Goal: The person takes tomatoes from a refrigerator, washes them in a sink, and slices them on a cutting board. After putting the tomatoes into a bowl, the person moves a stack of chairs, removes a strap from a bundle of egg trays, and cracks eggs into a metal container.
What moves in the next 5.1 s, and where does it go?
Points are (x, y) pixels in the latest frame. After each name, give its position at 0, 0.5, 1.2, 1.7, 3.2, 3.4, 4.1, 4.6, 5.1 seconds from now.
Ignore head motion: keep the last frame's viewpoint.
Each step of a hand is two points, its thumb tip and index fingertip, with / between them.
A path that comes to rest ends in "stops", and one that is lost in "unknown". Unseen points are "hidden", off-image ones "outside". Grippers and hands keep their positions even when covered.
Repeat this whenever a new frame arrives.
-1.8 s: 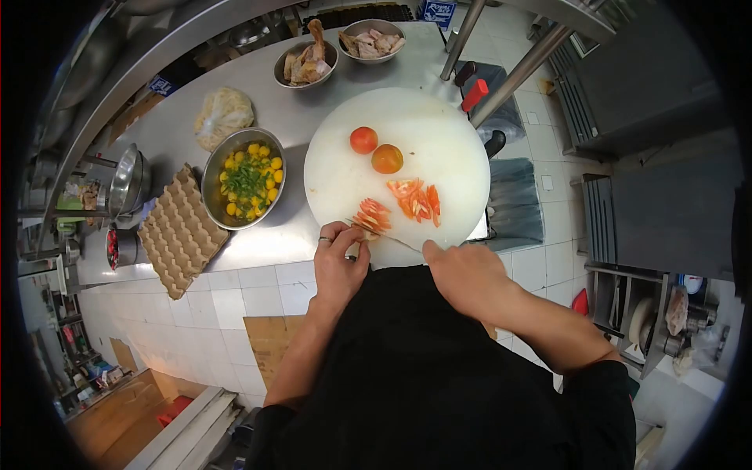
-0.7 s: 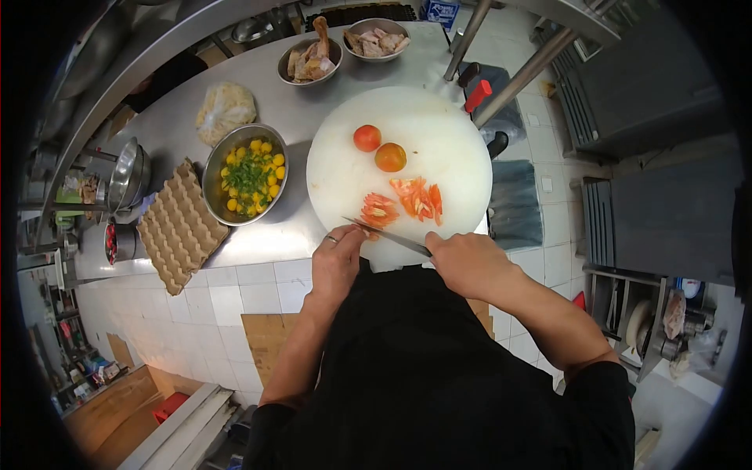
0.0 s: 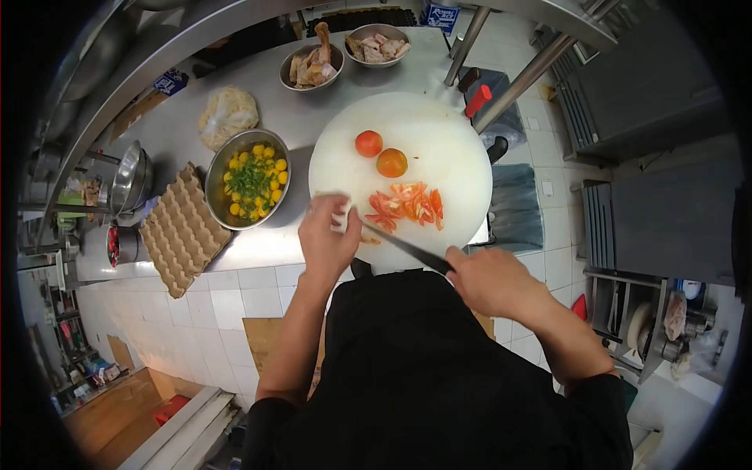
kitchen knife with black handle: (414, 250) (428, 235) (398, 231) (397, 227) (394, 238) (394, 242) (400, 246) (399, 255) (402, 257)
orange-green tomato: (391, 163) (375, 188) (369, 214) (364, 225) (360, 232) (360, 233) (364, 238) (366, 242) (366, 246)
left hand: (358, 207)/(350, 199) (382, 198)/(369, 174) (367, 228)/(360, 211) (360, 238)/(358, 222) (352, 241)/(354, 230) (351, 242)/(353, 230) (355, 246)/(356, 234) (357, 253)/(358, 242) (355, 255)/(360, 244)
right hand: (449, 272)/(458, 262) (456, 253)/(463, 247) (431, 247)/(438, 238) (446, 254)/(441, 244) (445, 258)/(442, 250) (446, 261)/(440, 252) (454, 267)/(453, 257) (437, 273)/(445, 263) (455, 277)/(454, 268)

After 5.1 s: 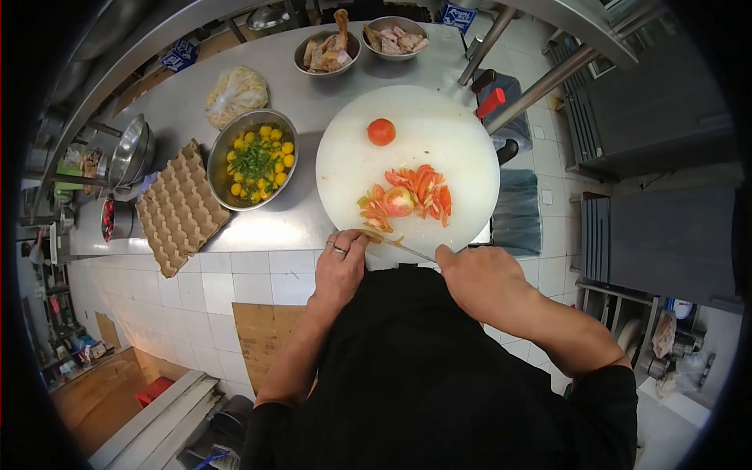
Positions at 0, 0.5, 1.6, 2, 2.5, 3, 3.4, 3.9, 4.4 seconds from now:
kitchen knife with black handle: (409, 250) (405, 263) (414, 216) (413, 227) (411, 232) (411, 239) (403, 237) (397, 240) (405, 243)
orange-green tomato: (371, 236) (404, 201) (381, 215) (379, 218) (377, 224) (380, 224) (379, 229) (372, 235) (367, 238)
left hand: (358, 245)/(365, 234) (403, 199)/(398, 179) (378, 224)/(375, 212) (375, 228)/(378, 217) (373, 234)/(374, 223) (372, 235)/(373, 229) (366, 235)/(368, 230) (357, 238)/(359, 235) (349, 190)/(343, 179)
right hand: (461, 274)/(460, 265) (435, 275)/(445, 266) (462, 245)/(456, 230) (460, 251)/(457, 238) (457, 258)/(454, 247) (455, 262)/(455, 252) (449, 259)/(447, 248) (444, 260)/(442, 251) (438, 262)/(446, 253)

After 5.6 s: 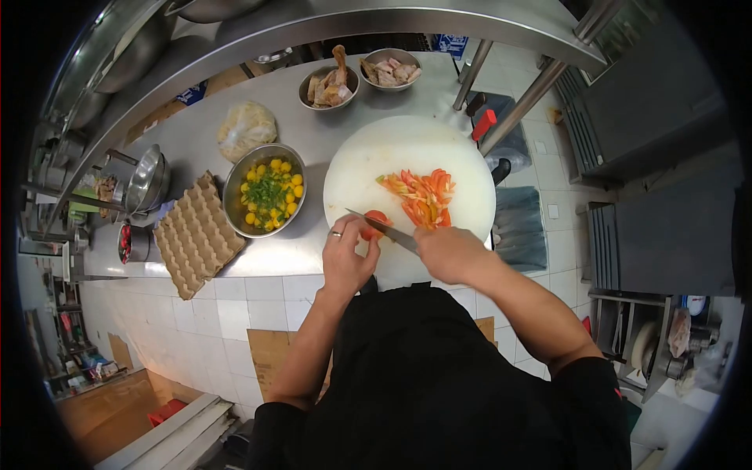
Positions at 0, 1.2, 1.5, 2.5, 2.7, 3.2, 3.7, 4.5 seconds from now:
kitchen knife with black handle: (396, 236) (400, 247) (397, 247) (407, 251) (405, 247) (398, 250) (396, 259) (405, 266)
red tomato: (374, 224) (370, 242) (370, 244) (378, 248) (379, 247) (376, 249) (371, 252) (388, 200)
left hand: (372, 236)/(367, 224) (371, 251)/(371, 239) (370, 255)/(370, 244) (371, 250)/(371, 246) (370, 251)/(370, 247) (368, 250)/(369, 247) (364, 254)/(366, 252) (373, 209)/(361, 195)
right hand: (436, 247)/(434, 241) (444, 269)/(441, 259) (439, 267)/(437, 259) (450, 269)/(448, 260) (448, 265)/(446, 257) (441, 265)/(440, 258) (440, 273)/(441, 267) (435, 275)/(445, 271)

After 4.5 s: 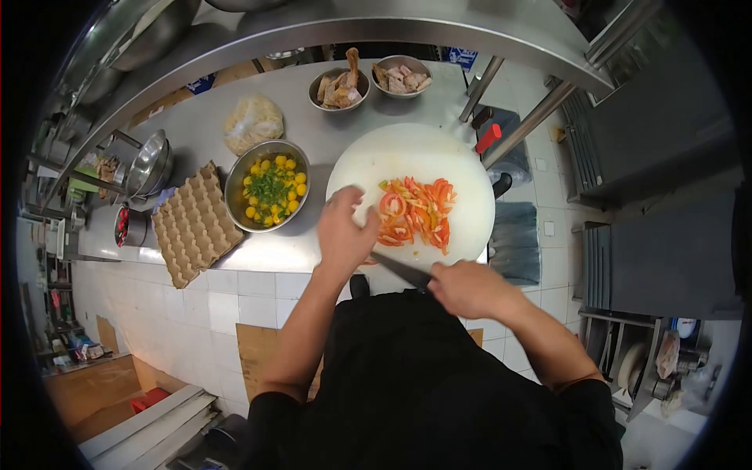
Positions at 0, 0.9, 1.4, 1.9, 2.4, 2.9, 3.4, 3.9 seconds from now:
kitchen knife with black handle: (403, 271) (402, 239) (400, 242) (401, 247) (401, 250) (396, 248) (397, 255) (411, 248)
red tomato: (391, 206) (371, 237) (372, 242) (378, 240) (378, 242) (374, 246) (372, 250) hidden
left hand: (375, 212)/(365, 198) (378, 241)/(367, 231) (380, 248)/(366, 235) (374, 243)/(371, 238) (369, 245)/(369, 242) (369, 245)/(369, 243) (365, 249)/(368, 248) (405, 260)/(401, 222)
right hand: (432, 282)/(442, 278) (443, 256)/(440, 249) (442, 261)/(438, 252) (446, 268)/(443, 260) (443, 269)/(441, 262) (440, 266)/(439, 260) (440, 269)/(438, 264) (445, 264)/(453, 249)

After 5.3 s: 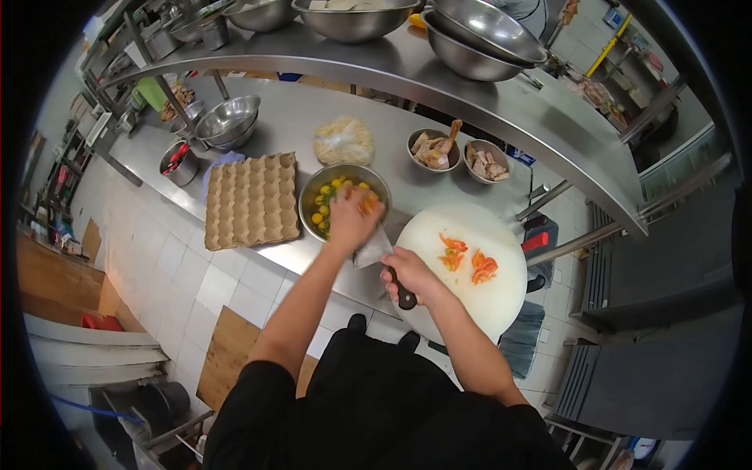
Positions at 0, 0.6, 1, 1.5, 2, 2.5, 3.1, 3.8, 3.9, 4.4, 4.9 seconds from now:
kitchen knife with black handle: (376, 249) (506, 288) (439, 259) (466, 316) (419, 228) (469, 251) (454, 243) (453, 239) (453, 240) (456, 245) (465, 249)
pile of tomato slices: (367, 206) (346, 202) (346, 202) (346, 202) (346, 202) (339, 201) (293, 131) (291, 105) stops
steel bowl of eggs and green onions: (343, 203) (343, 203) (343, 203) (343, 203) (343, 203) (338, 205) (294, 134) (291, 105) stops
blue cloth: (220, 167) (220, 167) (220, 167) (220, 167) (220, 167) (220, 167) (220, 167) (220, 167) (220, 167) (219, 170) (177, 160)
left hand: (380, 204)/(369, 191) (474, 280)/(458, 224) (429, 226)/(426, 207) (432, 295)/(429, 262) (343, 200)/(320, 177) (319, 227)/(323, 219) (272, 152)/(280, 150) (290, 111)/(293, 112) (281, 114)/(284, 115) (201, 191)/(199, 177) (166, 148)/(163, 149)
right hand: (388, 260)/(388, 264) (511, 304)/(507, 301) (433, 256)/(432, 259) (473, 335)/(467, 331) (430, 251)/(429, 244) (464, 291)/(479, 271) (460, 290)/(472, 267) (457, 287)/(470, 267) (457, 287)/(471, 268) (462, 286)/(476, 271) (466, 293)/(479, 274)

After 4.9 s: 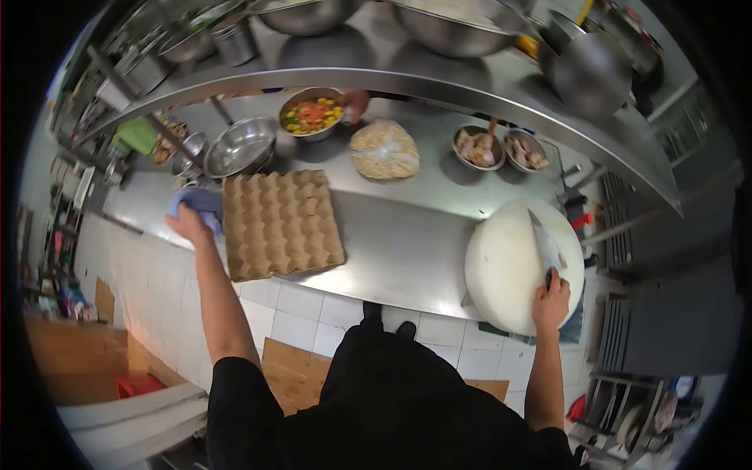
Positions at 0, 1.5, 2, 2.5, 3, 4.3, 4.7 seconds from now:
kitchen knife with black handle: (546, 248) (633, 302) (563, 364) (607, 308) (543, 276) hidden hidden
blue cloth: (197, 208) (439, 287) (542, 252) (533, 342) (416, 280) hidden hidden
cardboard egg tray: (281, 223) (281, 223) (281, 223) (281, 223) (277, 237) (331, 356) (360, 410)
left hand: (182, 199)/(177, 200) (441, 307)/(441, 283) (558, 259)/(548, 239) (539, 345)/(534, 320) (273, 281)/(248, 296) outside (502, 448)/(501, 447)
right hand: (546, 285)/(555, 266) (624, 323)/(624, 324) (559, 376)/(552, 378) (602, 326)/(606, 317) (500, 324)/(506, 303) (330, 381)/(320, 373) (375, 433)/(361, 426)

